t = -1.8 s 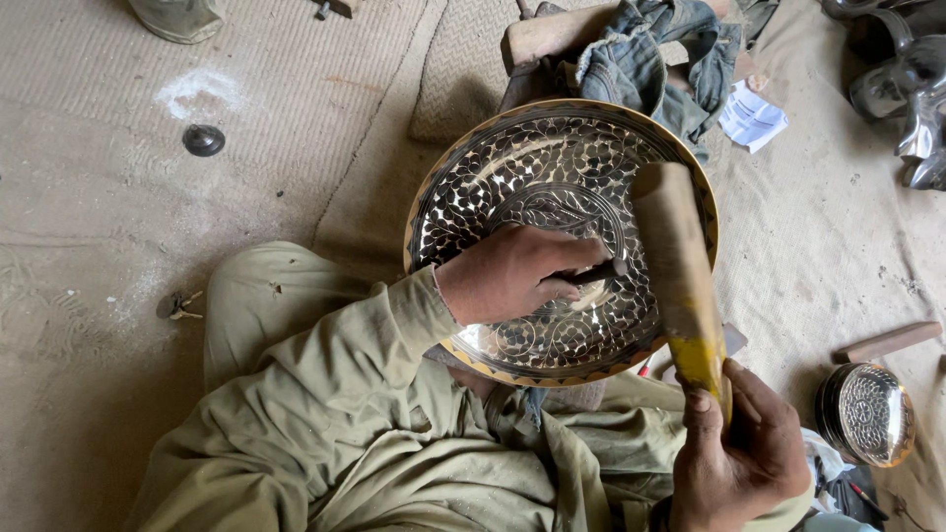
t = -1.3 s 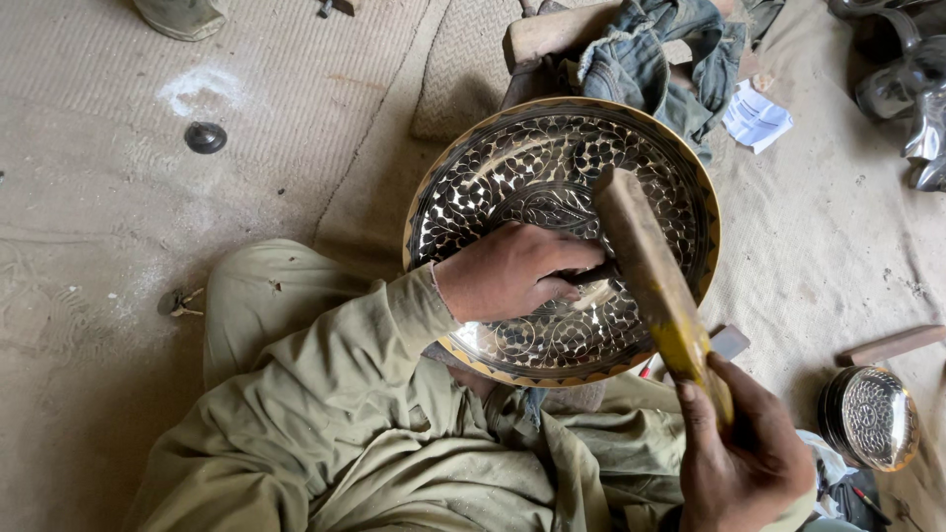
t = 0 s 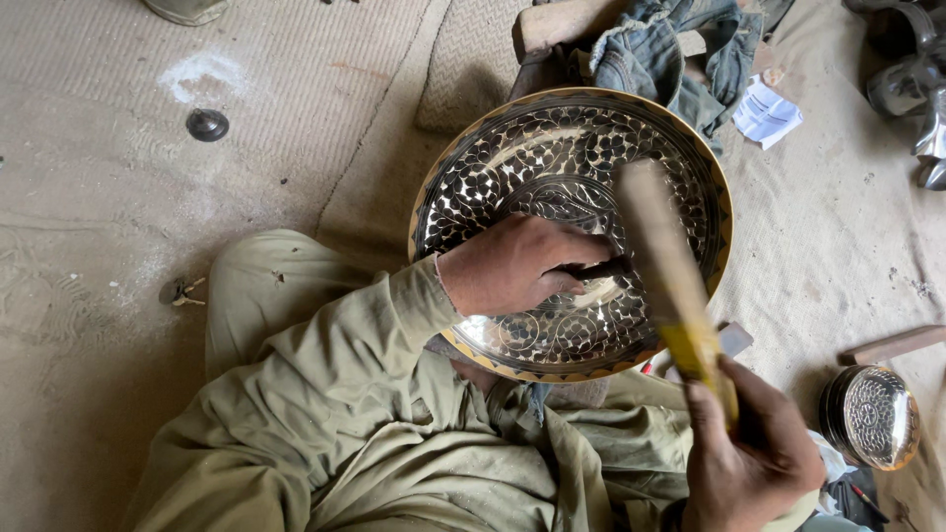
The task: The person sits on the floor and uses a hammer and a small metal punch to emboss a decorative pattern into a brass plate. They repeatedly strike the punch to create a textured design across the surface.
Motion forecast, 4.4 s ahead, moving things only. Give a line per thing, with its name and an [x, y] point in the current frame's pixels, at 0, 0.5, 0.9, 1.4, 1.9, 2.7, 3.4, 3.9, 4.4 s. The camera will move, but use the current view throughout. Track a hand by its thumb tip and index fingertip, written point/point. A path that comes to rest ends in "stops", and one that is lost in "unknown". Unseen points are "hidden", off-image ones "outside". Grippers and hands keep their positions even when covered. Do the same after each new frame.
wooden mallet stick with yellow paint: [676, 293] [680, 290] [691, 288] [735, 291] [665, 290] [698, 291] [673, 284] [654, 286] [687, 284]
right hand: [707, 382]/[734, 371] [701, 385]/[730, 376] [706, 382]/[736, 373] [714, 382]/[738, 373] [708, 387]/[728, 376] [706, 384]/[734, 374] [692, 378]/[716, 371] [688, 378]/[712, 375] [699, 374]/[721, 371]

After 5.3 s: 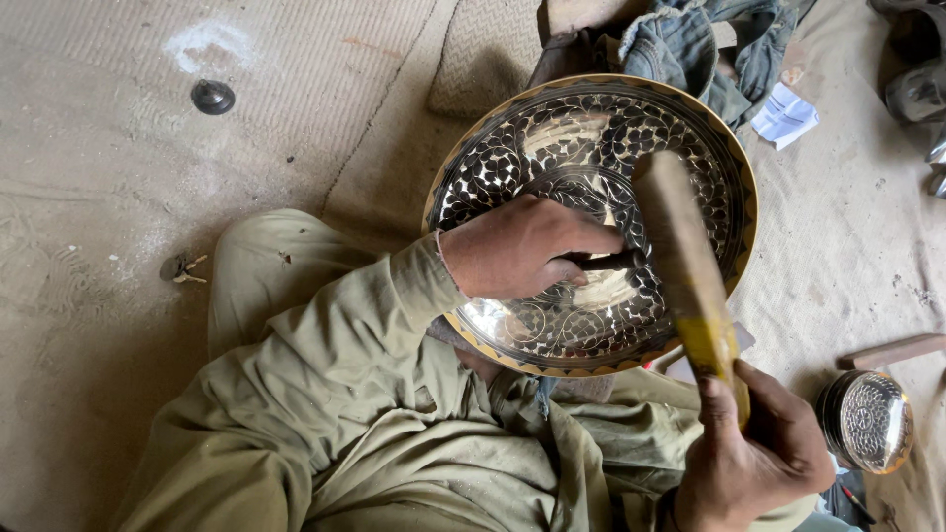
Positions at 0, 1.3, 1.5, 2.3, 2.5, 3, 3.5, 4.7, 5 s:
wooden mallet stick with yellow paint: [692, 284] [665, 282] [671, 283] [673, 282] [673, 281] [719, 284] [672, 279] [742, 279] [661, 282]
right hand: [711, 373]/[736, 372] [703, 376]/[721, 362] [699, 376]/[717, 369] [697, 373]/[717, 367] [697, 376]/[716, 365] [714, 374]/[728, 371] [703, 376]/[718, 370] [722, 392]/[738, 380] [709, 380]/[720, 376]

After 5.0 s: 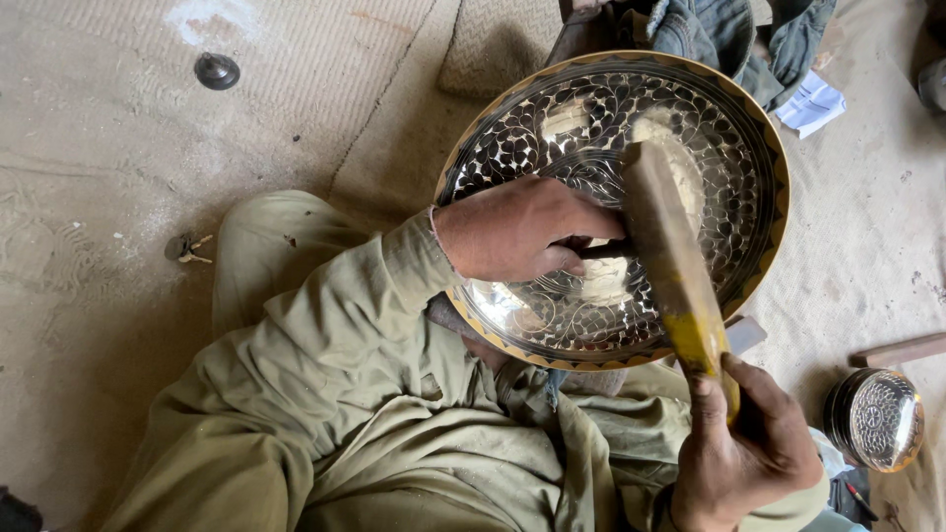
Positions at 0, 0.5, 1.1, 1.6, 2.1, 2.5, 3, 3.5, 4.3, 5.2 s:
wooden mallet stick with yellow paint: [678, 278] [699, 274] [666, 277] [682, 273] [696, 273] [672, 274] [712, 273] [672, 275] [720, 275] [833, 292]
left hand: [588, 281]/[634, 245] [583, 283]/[627, 258] [579, 283]/[622, 252] [579, 283]/[621, 256] [580, 286]/[621, 255] [580, 284]/[623, 248] [583, 285]/[628, 252] [583, 281]/[630, 245] [581, 280]/[624, 243] [539, 406]/[577, 380]
right hand: [726, 381]/[737, 377] [708, 376]/[725, 372] [706, 379]/[727, 375] [708, 377]/[724, 372] [707, 372]/[728, 365] [713, 374]/[721, 372] [710, 370]/[724, 366] [703, 377]/[723, 371] [723, 378]/[737, 376] [748, 376]/[768, 360]

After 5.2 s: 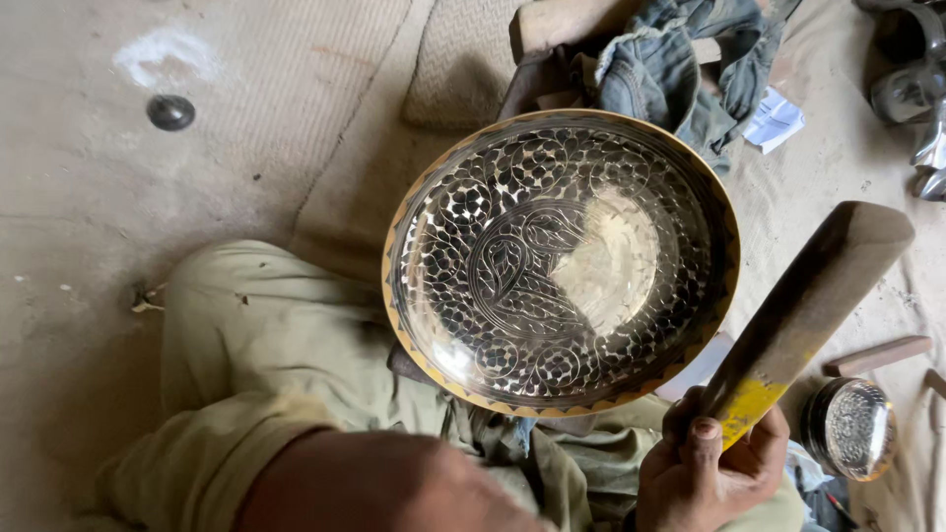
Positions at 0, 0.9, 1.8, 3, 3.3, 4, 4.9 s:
wooden mallet stick with yellow paint: [788, 331] [814, 300] [822, 380] outside [722, 272] [708, 243] [688, 261]
small dark metal punch: hidden [344, 524] [538, 111] [604, 229] [609, 258] [601, 253] [597, 259]
large black patterned brass plate: [560, 263] [560, 263] [577, 297] [607, 294] [598, 269] stops
left hand: [490, 483]/[527, 453] [384, 396]/[414, 353] [520, 154]/[532, 104] [615, 274]/[617, 231] [619, 289]/[626, 241] [609, 280]/[622, 242] [623, 278]/[633, 248]
right hand: [712, 422]/[733, 399] [707, 377]/[719, 362] [712, 389]/[709, 368] [785, 340]/[830, 292] [702, 318]/[739, 298] [779, 341]/[771, 307] [758, 345]/[763, 309]

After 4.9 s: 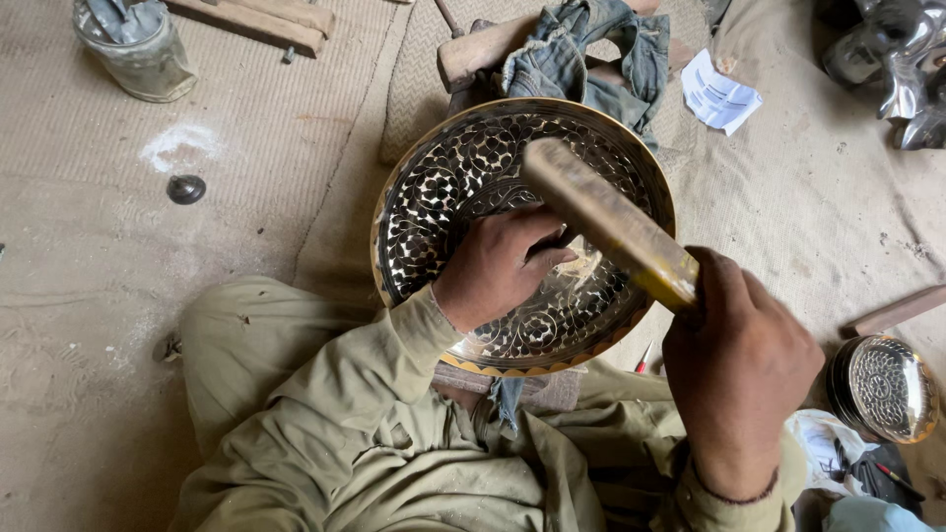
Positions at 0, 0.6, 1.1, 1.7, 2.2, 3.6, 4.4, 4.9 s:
wooden mallet stick with yellow paint: [618, 229] [629, 227] [643, 217] [622, 234] [621, 235] [747, 233] [636, 222] [636, 238]
left hand: [578, 255]/[578, 228] [574, 257]/[566, 223] [571, 253]/[576, 213] [573, 254]/[578, 212] [567, 251]/[569, 230] [566, 253]/[568, 212] stops
right hand: [688, 289]/[684, 257] [703, 289]/[692, 250] [714, 300]/[705, 263] [700, 293]/[691, 257] [697, 299]/[688, 270] [685, 298]/[692, 268] [685, 293]/[694, 276] [694, 300]/[691, 283]

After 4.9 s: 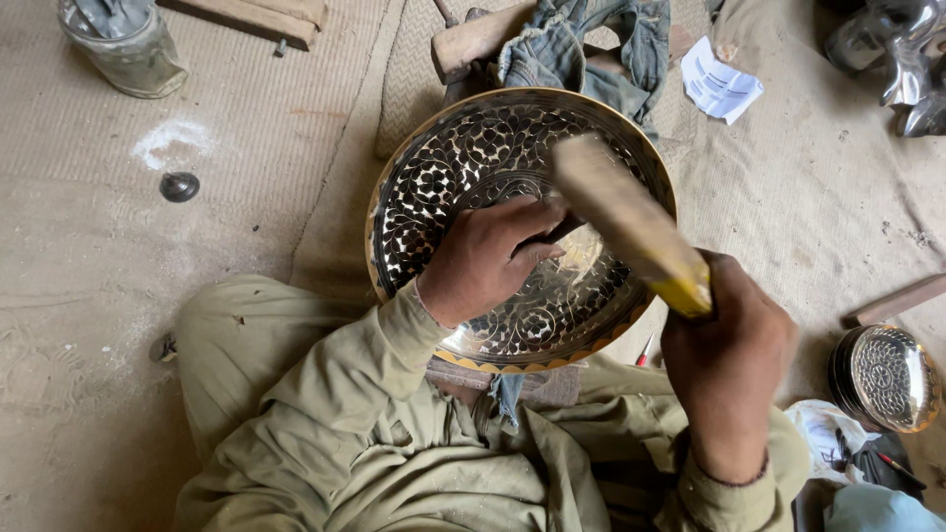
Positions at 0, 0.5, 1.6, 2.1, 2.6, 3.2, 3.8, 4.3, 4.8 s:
wooden mallet stick with yellow paint: [637, 229] [626, 228] [630, 232] [627, 234] [617, 229] [618, 236] [618, 213] [608, 238] [607, 232]
small dark metal punch: [554, 232] [553, 234] [543, 234] [539, 235] [546, 237] [545, 242] [528, 235] [535, 243] [538, 239]
left hand: [560, 250]/[570, 208] [557, 248]/[572, 215] [557, 255]/[559, 211] [553, 254]/[562, 209] [550, 257]/[560, 216] [552, 260]/[563, 228] [541, 256]/[544, 209] [544, 267]/[550, 225] [547, 265]/[552, 225]
right hand: [696, 292]/[694, 274] [690, 291]/[691, 269] [689, 287]/[688, 262] [684, 291]/[684, 270] [668, 292]/[675, 280] [675, 297]/[673, 279] [614, 324]/[647, 255] [638, 322]/[677, 268] [633, 309]/[674, 261]

